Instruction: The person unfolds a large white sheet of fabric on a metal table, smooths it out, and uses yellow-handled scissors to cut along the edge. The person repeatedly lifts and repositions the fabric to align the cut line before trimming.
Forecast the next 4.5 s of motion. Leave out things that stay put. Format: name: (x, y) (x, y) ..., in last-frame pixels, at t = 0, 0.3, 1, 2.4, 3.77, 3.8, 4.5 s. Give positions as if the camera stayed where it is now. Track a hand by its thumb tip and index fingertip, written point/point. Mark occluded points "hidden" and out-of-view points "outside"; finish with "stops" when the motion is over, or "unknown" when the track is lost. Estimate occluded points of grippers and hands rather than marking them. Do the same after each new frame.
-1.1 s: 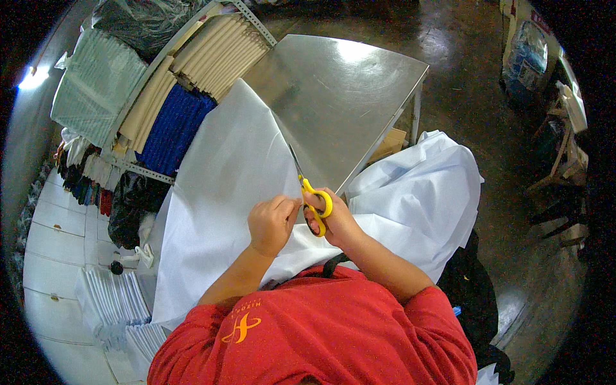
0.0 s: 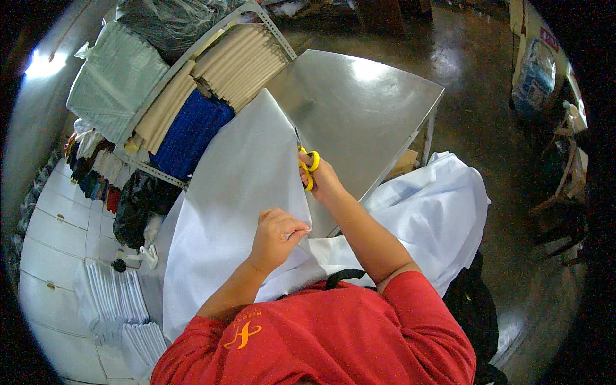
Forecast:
yellow-handled scissors: (304, 159) (302, 150) (298, 135) (289, 133) (285, 118) (284, 118) (285, 102)
large white fabric sheet: (241, 202) (240, 201) (234, 198) (236, 196) (234, 190) (234, 189) (234, 173)
left hand: (304, 231)/(303, 229) (306, 237)/(306, 235) (301, 246)/(301, 240) (277, 157)/(277, 152) (279, 166)/(280, 161) stops
right hand: (301, 152)/(303, 160) (298, 143)/(300, 150) (293, 128)/(295, 134) (287, 128)/(288, 134) (279, 114)/(282, 119) (279, 112)/(282, 118) (280, 98)/(281, 104)

